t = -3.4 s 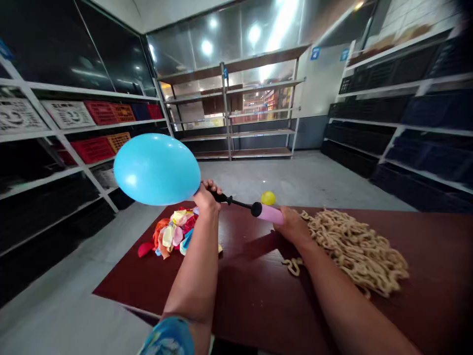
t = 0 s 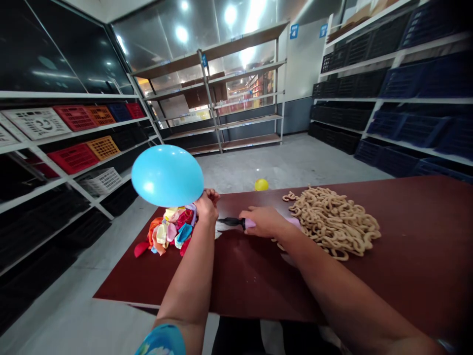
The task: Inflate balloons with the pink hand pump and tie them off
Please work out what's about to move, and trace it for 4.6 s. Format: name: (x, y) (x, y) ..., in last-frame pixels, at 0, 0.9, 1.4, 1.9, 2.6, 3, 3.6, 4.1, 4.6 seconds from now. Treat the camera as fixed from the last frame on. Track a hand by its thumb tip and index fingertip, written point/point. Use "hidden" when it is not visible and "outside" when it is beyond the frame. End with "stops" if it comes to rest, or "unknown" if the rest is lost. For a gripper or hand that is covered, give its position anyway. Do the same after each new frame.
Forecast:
light blue balloon: (167, 176) (267, 175) (272, 174) (271, 164) (277, 162) (239, 169) (239, 170) (247, 171) (256, 168)
short piece of beige yarn: hidden hidden hidden hidden hidden hidden (307, 202) (283, 203) (254, 202)
left hand: (211, 191)/(208, 194) (257, 215)/(260, 220) (259, 210)/(260, 217) (264, 202)/(263, 210) (260, 198)/(259, 204) (248, 196)/(248, 200) (246, 196)/(247, 201) (248, 196)/(249, 201) (253, 197)/(257, 200)
right hand: (247, 231)/(241, 220) (253, 219)/(251, 217) (256, 199)/(259, 206) (253, 197)/(258, 199) (256, 192)/(256, 197) (272, 196)/(276, 198) (310, 213)/(315, 215) (293, 196)/(296, 196) (257, 200)/(258, 201)

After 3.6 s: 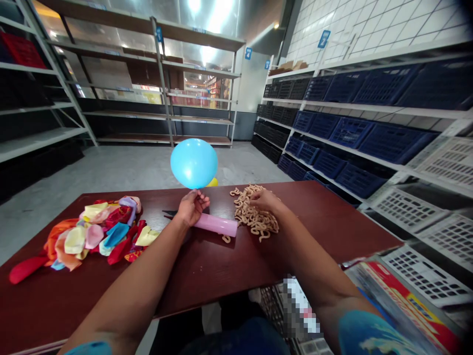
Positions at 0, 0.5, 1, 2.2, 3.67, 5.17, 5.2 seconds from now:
light blue balloon: (194, 163) (201, 165) (211, 163) (222, 162) (197, 176) (192, 170) (194, 169)
short piece of beige yarn: (248, 195) (231, 195) (206, 194) (179, 189) (199, 198) (198, 191) (198, 191)
right hand: (249, 204)/(252, 205) (239, 189)/(241, 189) (210, 192)/(210, 194) (161, 174)/(157, 158) (198, 198)/(199, 199) (198, 189)/(202, 192) (199, 189)/(202, 191)

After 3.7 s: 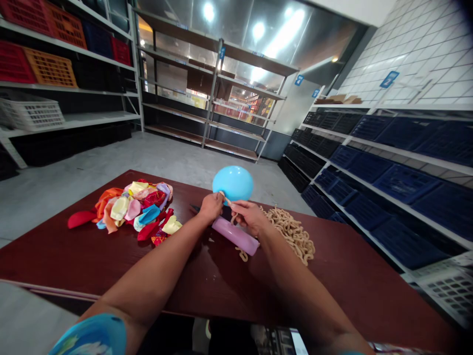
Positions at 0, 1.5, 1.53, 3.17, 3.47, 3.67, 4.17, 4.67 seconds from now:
light blue balloon: (233, 183) (230, 176) (232, 176) (235, 169) (231, 168) (232, 165) (221, 174) (219, 176)
short piece of beige yarn: (230, 205) (230, 198) (230, 198) (230, 202) (230, 203) (231, 203) (239, 205) (239, 206)
right hand: (231, 205)/(229, 206) (232, 196)/(234, 200) (232, 196)/(235, 200) (230, 199)/(232, 198) (231, 200)/(235, 201) (234, 201)/(237, 202) (243, 193)/(244, 197) (241, 192)/(242, 197)

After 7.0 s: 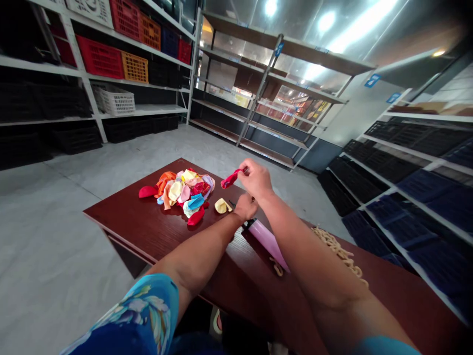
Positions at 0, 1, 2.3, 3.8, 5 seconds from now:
pink hand pump: (265, 238) (261, 230) (262, 221) (263, 213) (276, 216)
red printed balloon: (230, 179) (219, 183) (232, 193) (234, 158) (233, 172)
right hand: (241, 174)/(239, 173) (267, 244)/(270, 233) (268, 235)/(271, 219) (275, 228)/(279, 221) (285, 230)/(290, 219)

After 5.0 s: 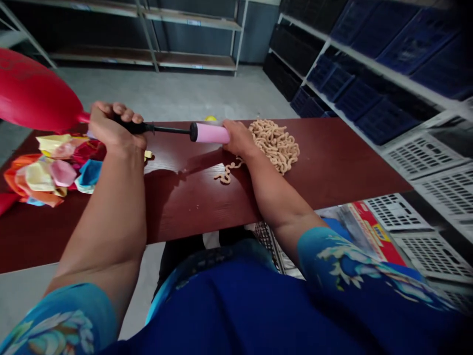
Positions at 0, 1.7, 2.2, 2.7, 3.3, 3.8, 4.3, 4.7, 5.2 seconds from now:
pink hand pump: (210, 133) (194, 123) (199, 124) (199, 127) (209, 126) (197, 126) (206, 124) (198, 127) (206, 123)
red printed balloon: (35, 94) hidden (42, 43) (7, 22) outside (25, 12) outside (32, 27) outside
right hand: (223, 143)/(223, 128) (218, 135)/(216, 119) (219, 134)/(217, 124) (215, 139)/(214, 131) (223, 138)/(222, 131) (214, 138)/(213, 132) (224, 135)/(222, 129) (215, 137)/(214, 131) (224, 133)/(220, 126)

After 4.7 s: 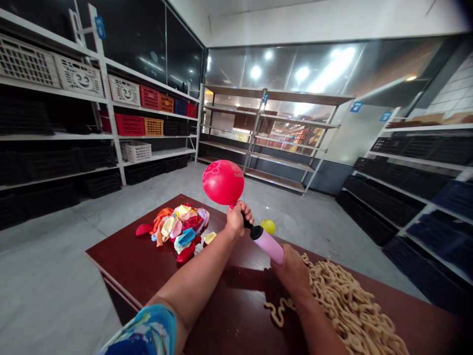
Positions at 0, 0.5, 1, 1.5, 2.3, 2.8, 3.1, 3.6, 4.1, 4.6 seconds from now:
pink hand pump: (268, 245) (277, 246) (267, 243) (272, 245) (276, 248) (265, 245) (275, 248) (265, 246) (277, 253) (263, 247)
red printed balloon: (223, 182) (197, 170) (217, 178) (203, 176) (199, 181) (201, 185) (184, 185) (206, 189) (188, 190) (209, 185)
left hand: (246, 207)/(241, 209) (230, 194)/(225, 196) (244, 204)/(238, 206) (236, 201)/(232, 202) (232, 202)/(227, 204) (235, 208)/(231, 211) (225, 205)/(220, 207) (240, 214)/(235, 216) (225, 205)/(220, 209) (235, 212)/(231, 214)
right hand: (279, 257)/(279, 252) (287, 258)/(285, 249) (277, 256)/(278, 249) (283, 257)/(282, 250) (287, 259)/(285, 251) (276, 258)/(275, 249) (287, 259)/(285, 251) (275, 258)/(274, 250) (288, 263)/(287, 255) (276, 261)/(274, 250)

